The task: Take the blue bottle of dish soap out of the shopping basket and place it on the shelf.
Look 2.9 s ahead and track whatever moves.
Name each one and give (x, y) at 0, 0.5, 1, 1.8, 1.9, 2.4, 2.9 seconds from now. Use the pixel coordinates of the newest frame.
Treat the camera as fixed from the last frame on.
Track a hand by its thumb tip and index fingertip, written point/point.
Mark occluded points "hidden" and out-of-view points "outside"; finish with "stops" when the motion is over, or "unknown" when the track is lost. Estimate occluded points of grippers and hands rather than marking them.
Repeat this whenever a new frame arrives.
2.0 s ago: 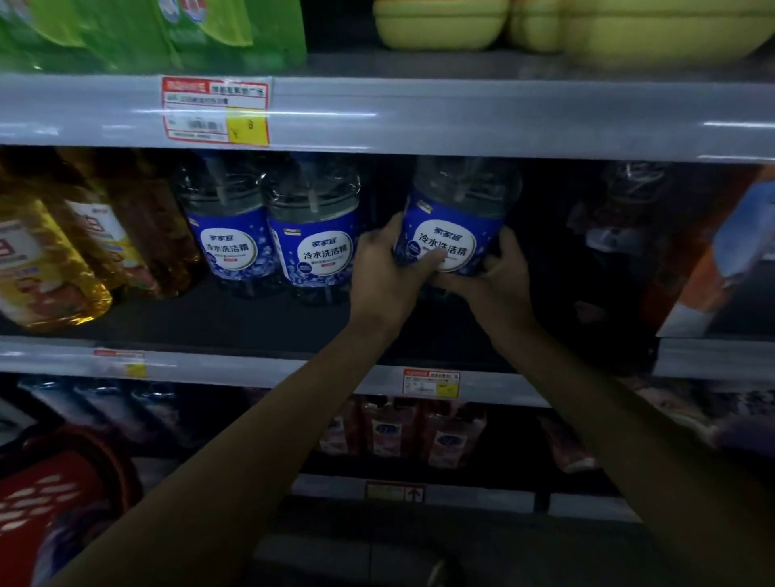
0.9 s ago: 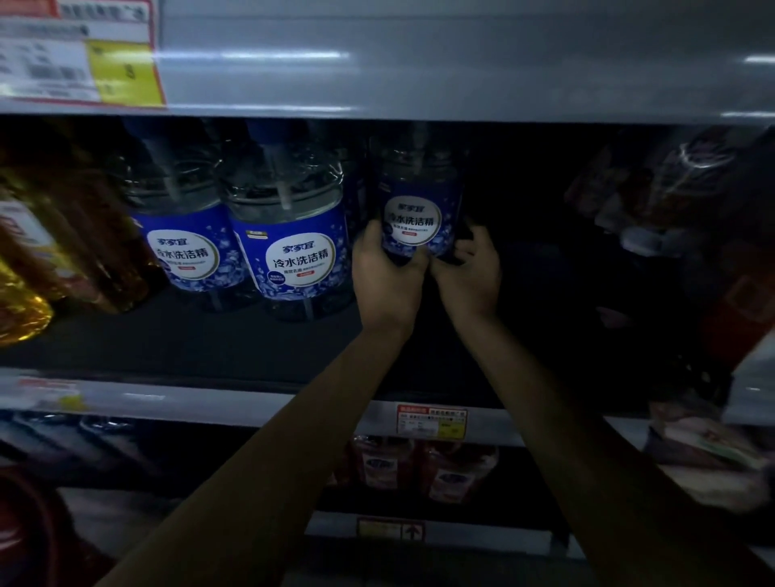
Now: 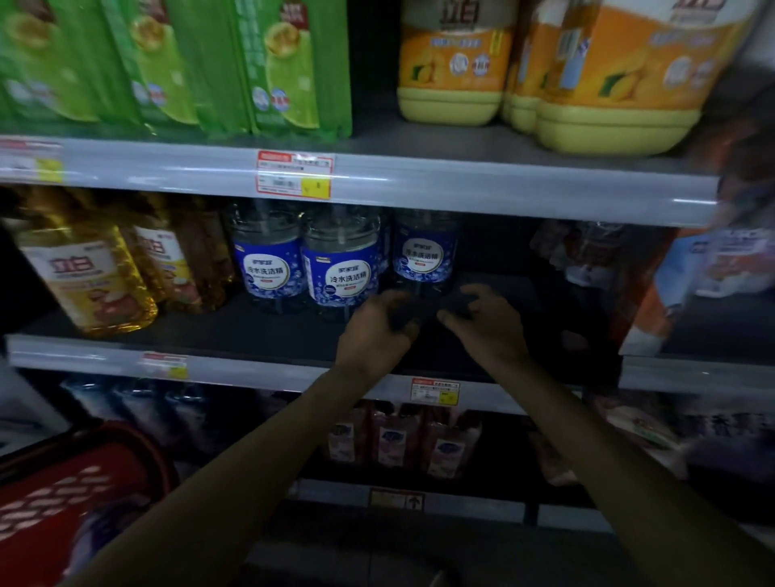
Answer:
clear dish soap pump bottle with blue label: hidden (83, 586) (83, 586) (87, 577) (96, 571) (101, 571) outside
left hand: (416, 325)/(412, 298) (236, 443)/(236, 380) outside outside outside outside outside
right hand: (441, 309)/(461, 290) (280, 418)/(301, 350) outside/(38, 526) outside/(94, 525) outside/(113, 518) outside/(105, 539) outside

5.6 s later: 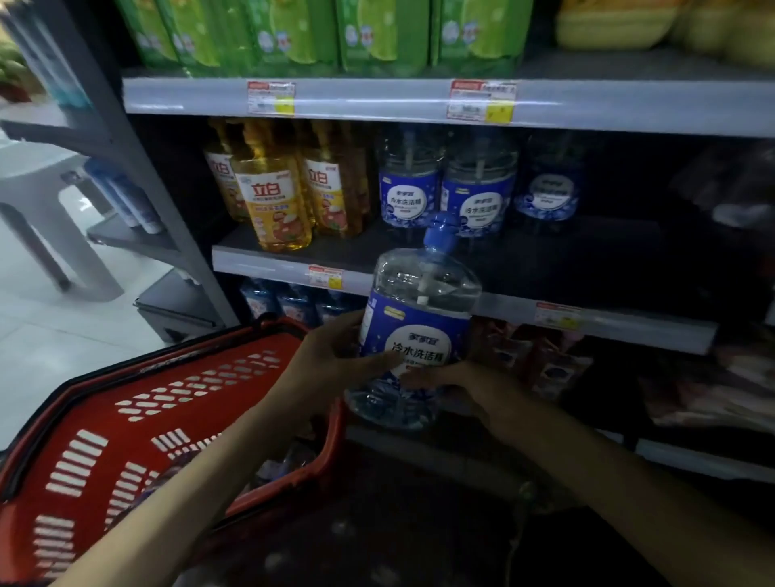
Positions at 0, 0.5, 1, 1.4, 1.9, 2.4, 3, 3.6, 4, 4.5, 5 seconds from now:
clear dish soap pump bottle with blue label: (414, 333) (513, 264) (540, 237) (544, 218) (536, 210) (536, 207) (543, 210) stops
left hand: (395, 361)/(392, 325) (516, 291)/(504, 261) (542, 254)/(534, 224) (551, 238)/(536, 206) (553, 220)/(527, 199) (543, 224)/(523, 205) (511, 262)/(498, 242) (366, 360)/(357, 299) (228, 485)/(221, 416) (187, 504)/(184, 484) (186, 502)/(182, 479)

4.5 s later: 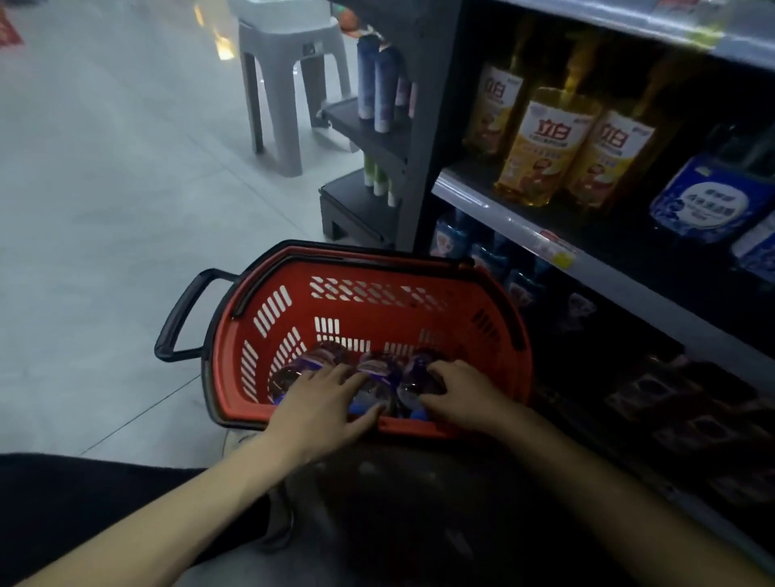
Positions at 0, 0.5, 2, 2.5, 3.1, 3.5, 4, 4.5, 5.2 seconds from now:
clear dish soap pump bottle with blue label: (418, 385) (422, 384) (421, 338) (408, 316) (530, 308) (631, 341) outside outside outside
left hand: (381, 404)/(366, 380) (376, 400)/(365, 374) (427, 398)/(388, 288) (445, 372)/(386, 272) (530, 337)/(502, 256) unknown
right hand: (416, 398)/(426, 379) (394, 392)/(422, 381) (452, 258)/(437, 308) (506, 274)/(467, 294) (511, 370)/(552, 278) unknown

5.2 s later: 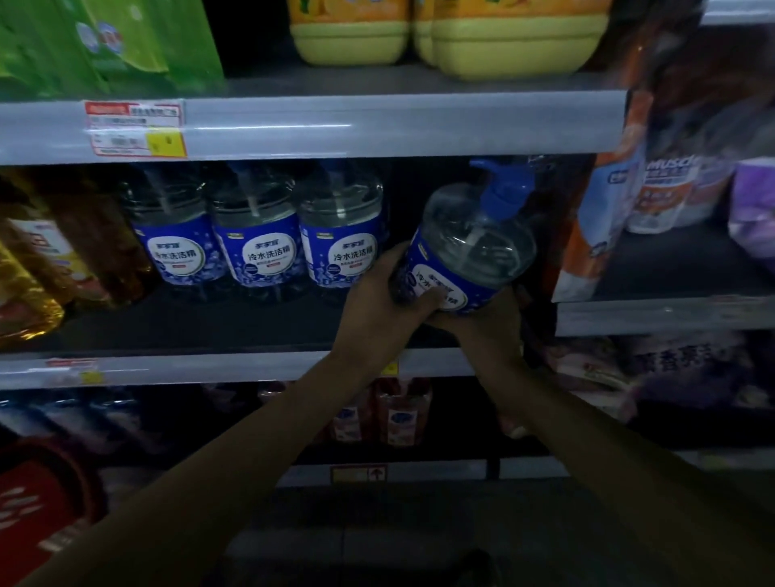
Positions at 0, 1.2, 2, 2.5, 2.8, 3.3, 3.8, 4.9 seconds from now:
clear dish soap pump bottle with blue label: (464, 257) (437, 207) (426, 215) stops
left hand: (442, 288)/(420, 243) (445, 219)/(407, 214) (429, 264)/(415, 249) (399, 312)/(391, 273) (322, 368)/(320, 303) outside outside outside
right hand: (417, 312)/(462, 269) (428, 248)/(447, 225) (447, 266)/(465, 248) (426, 299)/(439, 277) (352, 339)/(357, 312) (37, 543)/(53, 454) outside outside

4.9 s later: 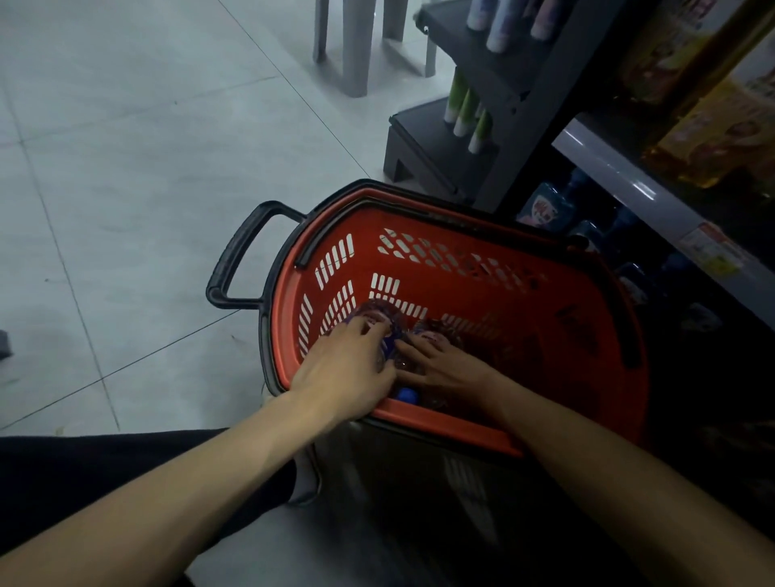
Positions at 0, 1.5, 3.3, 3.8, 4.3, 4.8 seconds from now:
clear dish soap pump bottle with blue label: (426, 357) (617, 312) outside outside outside outside
left hand: (397, 348)/(392, 311) (545, 266)/(525, 246) outside outside outside outside
right hand: (428, 385)/(385, 363) (659, 316)/(712, 164) outside outside outside outside

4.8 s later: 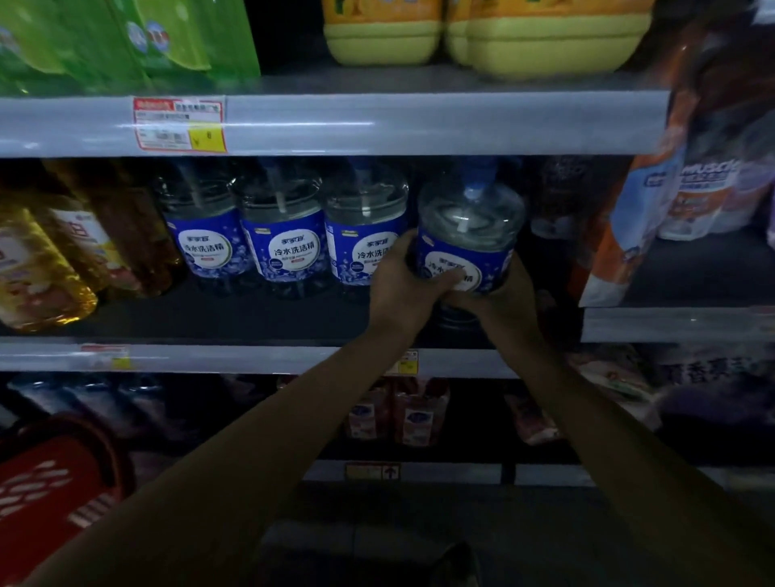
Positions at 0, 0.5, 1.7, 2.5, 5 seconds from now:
left hand: (460, 273)/(428, 236) (456, 265)/(427, 231) (307, 370)/(289, 284) outside unknown
right hand: (440, 295)/(479, 244) (437, 282)/(471, 243) (330, 357)/(375, 305) outside outside

